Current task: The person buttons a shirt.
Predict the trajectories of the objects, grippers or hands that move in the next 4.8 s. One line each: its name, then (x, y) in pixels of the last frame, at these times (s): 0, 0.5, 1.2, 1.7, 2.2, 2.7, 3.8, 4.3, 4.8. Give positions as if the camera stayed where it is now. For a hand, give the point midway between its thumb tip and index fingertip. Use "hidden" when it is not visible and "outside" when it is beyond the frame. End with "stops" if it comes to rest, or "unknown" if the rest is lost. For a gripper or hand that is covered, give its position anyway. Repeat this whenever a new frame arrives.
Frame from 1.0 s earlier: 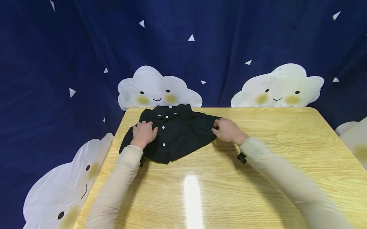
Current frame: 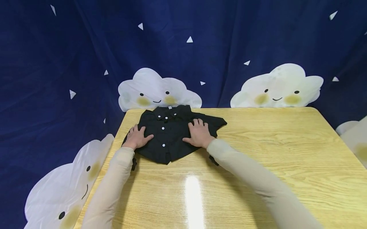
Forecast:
black short-sleeved button-up shirt: (168, 135) (168, 136) (172, 137) (177, 137) hidden hidden (199, 137) (202, 137) (206, 137)
left hand: (151, 130) (153, 132) (157, 133) (163, 133) unknown

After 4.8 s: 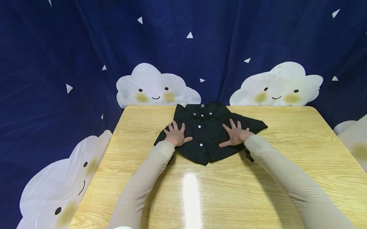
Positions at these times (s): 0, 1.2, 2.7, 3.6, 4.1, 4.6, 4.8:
black short-sleeved button-up shirt: (205, 135) (212, 138) (221, 140) (221, 142) (222, 144) stops
right hand: (222, 134) (231, 137) (238, 137) (243, 128) (244, 138) (243, 141) (241, 141)

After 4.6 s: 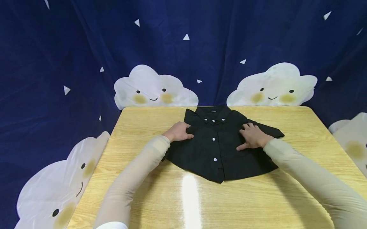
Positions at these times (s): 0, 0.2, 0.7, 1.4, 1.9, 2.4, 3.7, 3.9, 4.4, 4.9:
black short-sleeved button-up shirt: (219, 146) (219, 146) (219, 147) (220, 152) (219, 153) (219, 158) (221, 161) stops
left hand: (194, 131) (196, 135) (198, 140) (198, 141) (197, 141) (197, 145) (194, 128) (189, 126) (184, 132) (188, 131)

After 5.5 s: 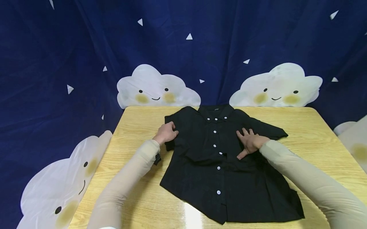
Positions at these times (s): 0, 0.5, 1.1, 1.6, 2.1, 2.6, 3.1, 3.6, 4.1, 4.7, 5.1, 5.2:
left hand: (178, 130) (170, 129) (168, 127) (169, 131) (163, 131) (166, 124) (160, 124) (161, 127) (181, 124) unknown
right hand: (238, 144) (237, 140) (236, 137) (236, 137) (236, 136) (236, 132) (241, 129) (248, 128) (245, 128) (247, 129) stops

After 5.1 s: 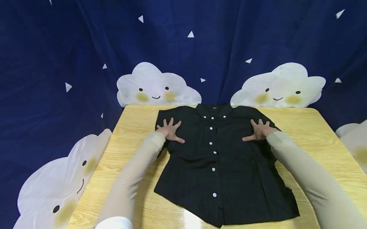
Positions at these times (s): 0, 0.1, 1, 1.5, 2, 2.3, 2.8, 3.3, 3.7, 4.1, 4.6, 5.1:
left hand: (184, 131) (184, 132) (191, 156) (193, 161) (207, 156) (206, 156) unknown
right hand: (248, 130) (248, 131) (239, 156) (239, 160) (230, 153) (232, 154) (232, 154) (234, 160) (237, 167) (247, 167) (253, 165) unknown

